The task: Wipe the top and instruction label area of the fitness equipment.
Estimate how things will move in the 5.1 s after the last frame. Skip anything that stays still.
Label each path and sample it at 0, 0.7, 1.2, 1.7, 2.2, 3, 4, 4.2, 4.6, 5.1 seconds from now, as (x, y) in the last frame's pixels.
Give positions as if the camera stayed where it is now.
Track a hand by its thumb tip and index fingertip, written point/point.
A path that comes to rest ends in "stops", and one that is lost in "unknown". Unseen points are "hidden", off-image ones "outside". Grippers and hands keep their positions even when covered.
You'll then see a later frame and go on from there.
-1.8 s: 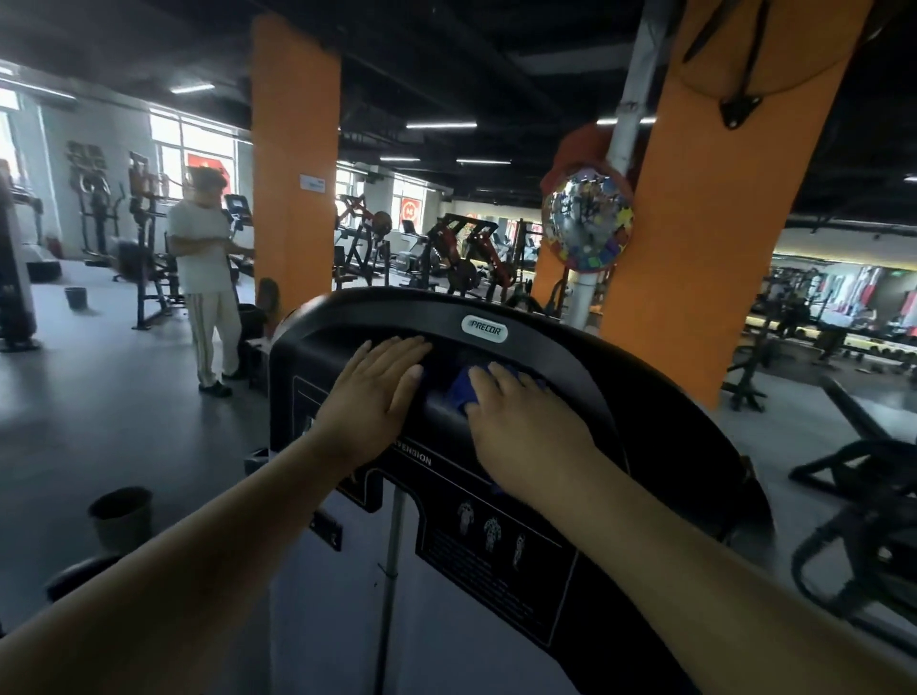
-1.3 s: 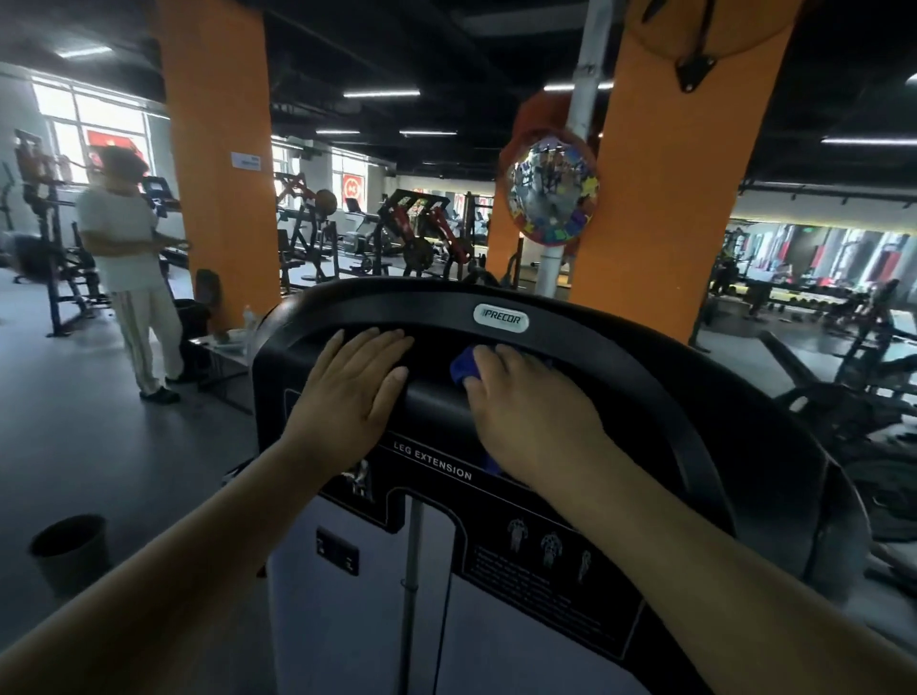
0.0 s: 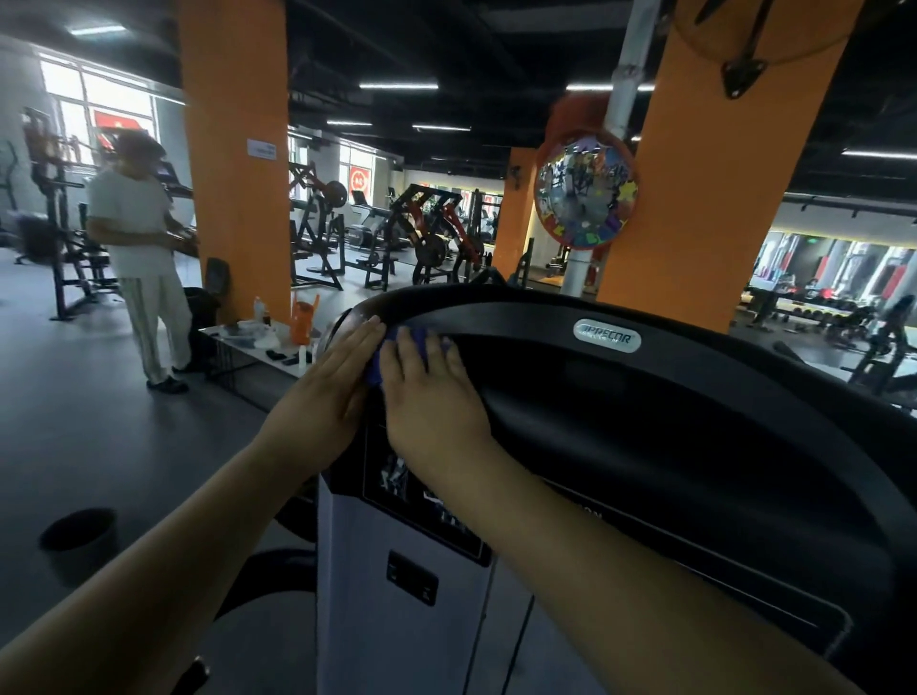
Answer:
blue cleaning cloth: (398, 353) (399, 359) (453, 400) (545, 429) (661, 467) (685, 594) (759, 642) (808, 573) (873, 511) (829, 418)
left hand: (363, 382)/(379, 326) (362, 392)/(377, 328) (388, 377)/(382, 325) (458, 402)/(462, 353) (524, 421)/(531, 379) (633, 520)/(629, 445) (679, 542)/(661, 458) (685, 540)/(671, 457) (743, 541)/(725, 461) (766, 499)/(755, 445)
right hand: (395, 384)/(397, 334) (397, 402)/(383, 355) (441, 395)/(460, 345) (544, 426)/(549, 377) (657, 472)/(668, 412) (719, 640)/(689, 568) (813, 688)/(767, 605) (845, 607)/(834, 529) (892, 521)/(888, 445) (856, 402)/(813, 358)

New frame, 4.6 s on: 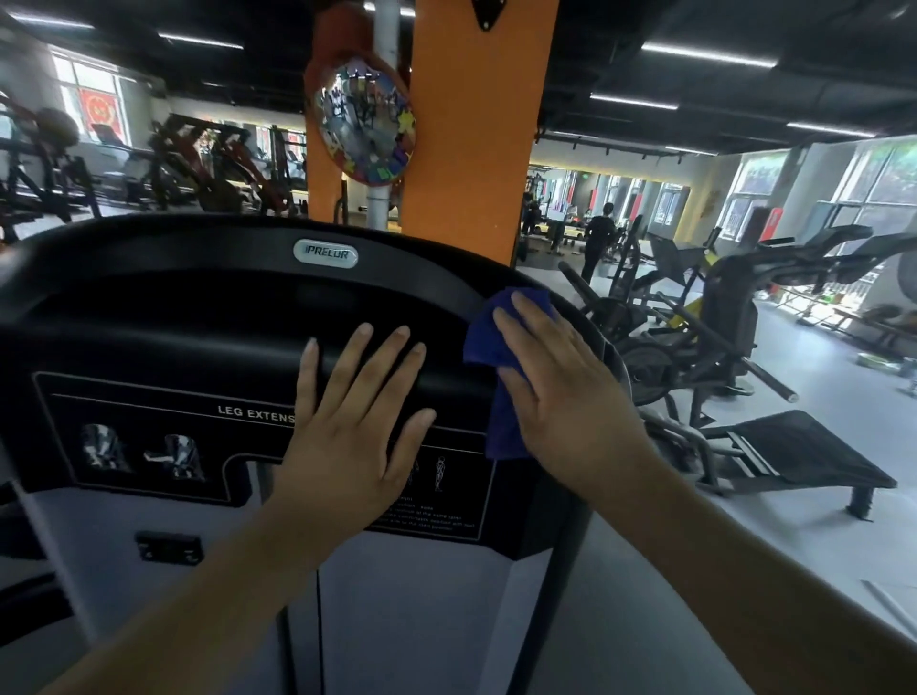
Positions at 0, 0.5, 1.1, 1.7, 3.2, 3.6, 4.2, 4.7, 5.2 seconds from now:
blue cleaning cloth: (503, 358) (485, 297) (483, 297) (436, 277) (4, 315) (4, 349) outside outside outside
left hand: (420, 407)/(406, 346) (432, 368)/(431, 328) (439, 348)/(438, 319) (438, 351)/(434, 314) (44, 388)/outside (40, 408)/outside (45, 456)/outside (48, 475)/outside (47, 476)/outside
right hand: (510, 361)/(510, 307) (496, 279)/(472, 249) (487, 294)/(455, 267) (442, 268)/(413, 234) outside outside outside outside outside

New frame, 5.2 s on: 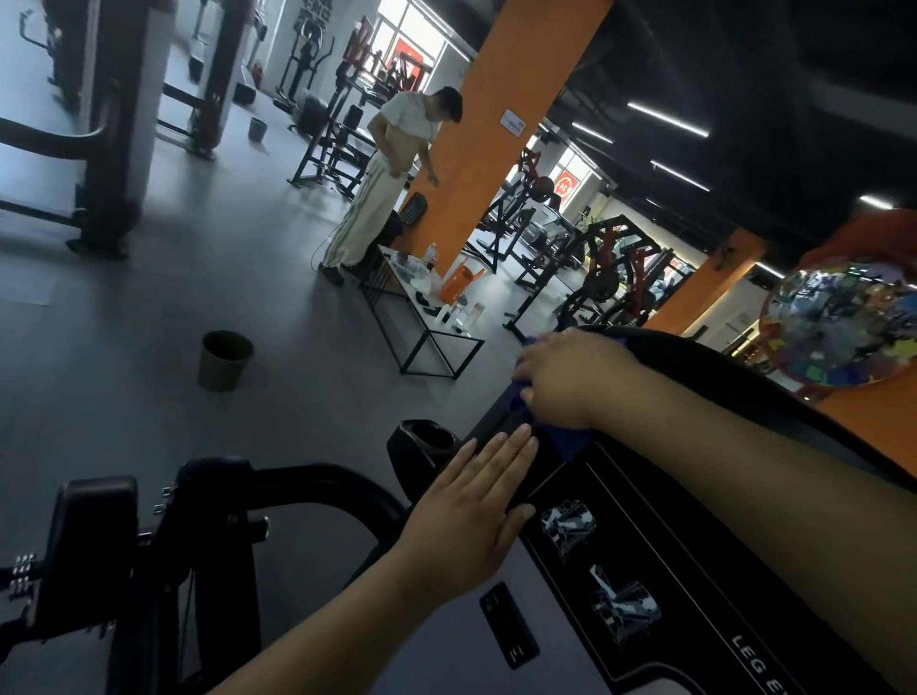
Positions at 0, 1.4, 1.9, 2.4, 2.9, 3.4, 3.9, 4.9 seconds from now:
blue cleaning cloth: (533, 401) (590, 482) (564, 479) (541, 525) (570, 488) (560, 510) (609, 515) (640, 569)
left hand: (525, 504)/(526, 440) (504, 486)/(526, 435) (486, 490)/(510, 433) (472, 490)/(506, 435) (475, 478)/(524, 423) (534, 438)/(567, 384) (554, 454)/(586, 399) (597, 482)/(633, 431)
right hand: (527, 393)/(521, 383) (595, 524)/(569, 449) (551, 511)/(543, 437) (523, 560)/(501, 491) (552, 526)/(547, 449) (537, 538)/(525, 465) (584, 542)/(570, 469) (622, 593)/(612, 515)

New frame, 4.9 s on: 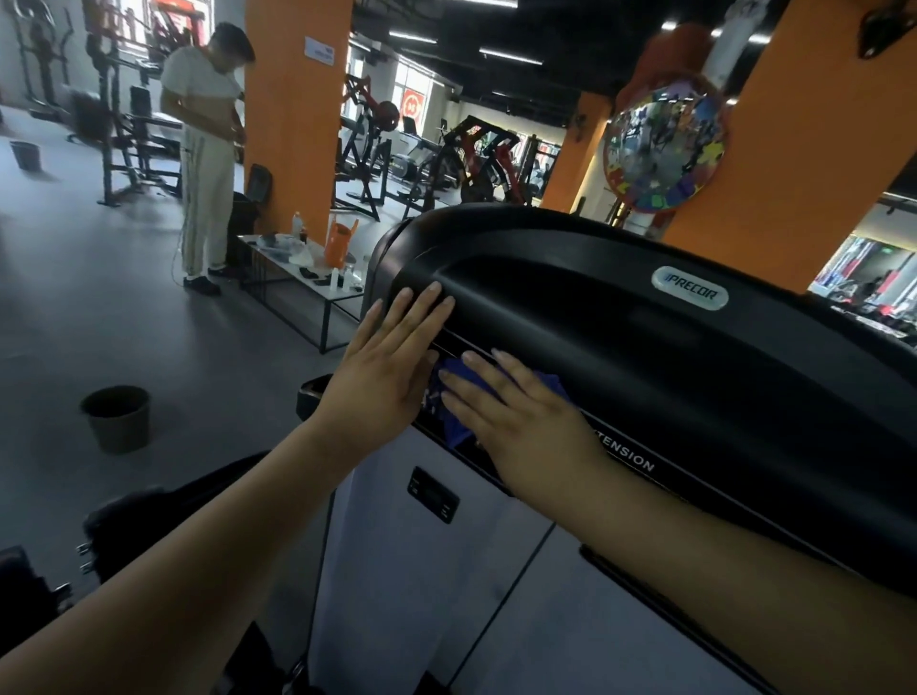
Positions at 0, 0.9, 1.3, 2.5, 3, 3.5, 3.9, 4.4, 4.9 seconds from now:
blue cleaning cloth: (484, 400) (507, 433) (566, 438) (688, 562) (703, 576) (753, 602) (843, 607) (872, 692) outside
left hand: (427, 350)/(438, 296) (452, 354)/(463, 299) (508, 362)/(520, 304) (623, 462)/(646, 402) (637, 466)/(649, 400) (679, 483)/(704, 423) (730, 532)/(762, 470) (792, 572)/(826, 508) (852, 608)/(875, 536)
right hand: (478, 424)/(451, 370) (517, 462)/(481, 405) (581, 456)/(535, 400) (708, 566)/(658, 508) (715, 599)/(671, 532) (774, 627)/(722, 553) (902, 651)/(840, 565) outside/(845, 634) outside

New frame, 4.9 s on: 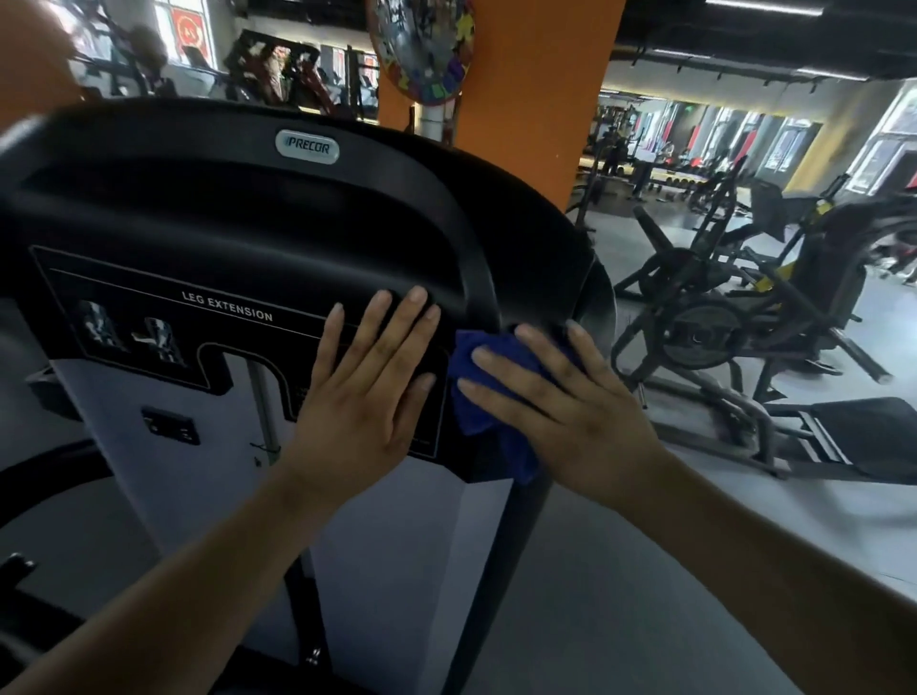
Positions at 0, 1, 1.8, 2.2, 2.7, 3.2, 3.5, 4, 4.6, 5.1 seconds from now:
blue cleaning cloth: (497, 394) (532, 363) (425, 337) (369, 397) (330, 438) (324, 448) (368, 444) (411, 511) (442, 509) (458, 493)
left hand: (418, 368)/(414, 307) (455, 371)/(450, 297) (354, 374)/(338, 308) (297, 379)/(286, 317) (268, 377)/(265, 325) (264, 377)/(260, 328) (295, 404)/(283, 353) (340, 445)/(328, 390) (356, 461)/(347, 408) (379, 475)/(370, 420)
right hand: (526, 393)/(482, 361) (525, 382)/(535, 316) (414, 391)/(382, 323) (384, 419)/(332, 373) (338, 451)/(302, 427) (353, 455)/(301, 424) (399, 461)/(337, 428) (446, 521)/(401, 491) (484, 520)/(429, 482) (489, 501)/(440, 475)

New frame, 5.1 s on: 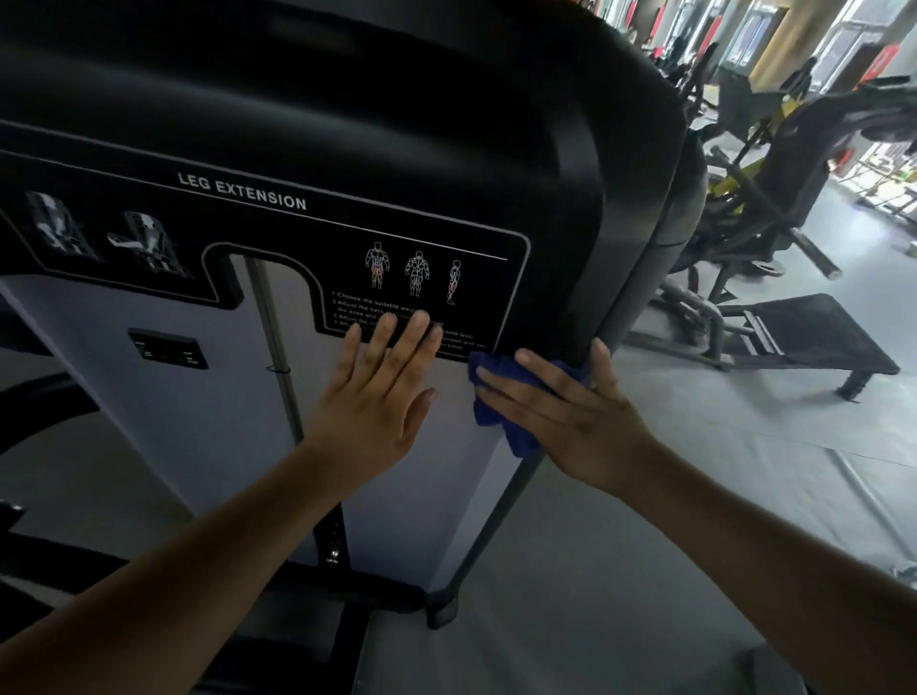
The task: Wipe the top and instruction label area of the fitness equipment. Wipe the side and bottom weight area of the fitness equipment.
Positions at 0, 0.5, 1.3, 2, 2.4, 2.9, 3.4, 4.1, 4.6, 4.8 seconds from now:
blue cleaning cloth: (513, 397) (504, 407) (434, 411) (361, 419) (381, 420) (441, 433) (462, 443) (465, 443) (488, 429) (472, 453)
left hand: (426, 385)/(417, 327) (427, 386)/(414, 326) (362, 390)/(358, 338) (312, 355)/(328, 311) (331, 373)/(330, 328) (363, 391)/(359, 342) (393, 408)/(382, 370) (394, 396)/(383, 366) (395, 411)/(387, 382) (399, 415)/(390, 385)
right hand: (541, 402)/(498, 380) (532, 413)/(490, 390) (454, 426)/(415, 397) (376, 439)/(329, 413) (407, 437)/(363, 414) (470, 456)/(425, 420) (482, 438)/(448, 426) (465, 440)/(448, 423) (494, 432)/(482, 415) (481, 449)/(458, 435)

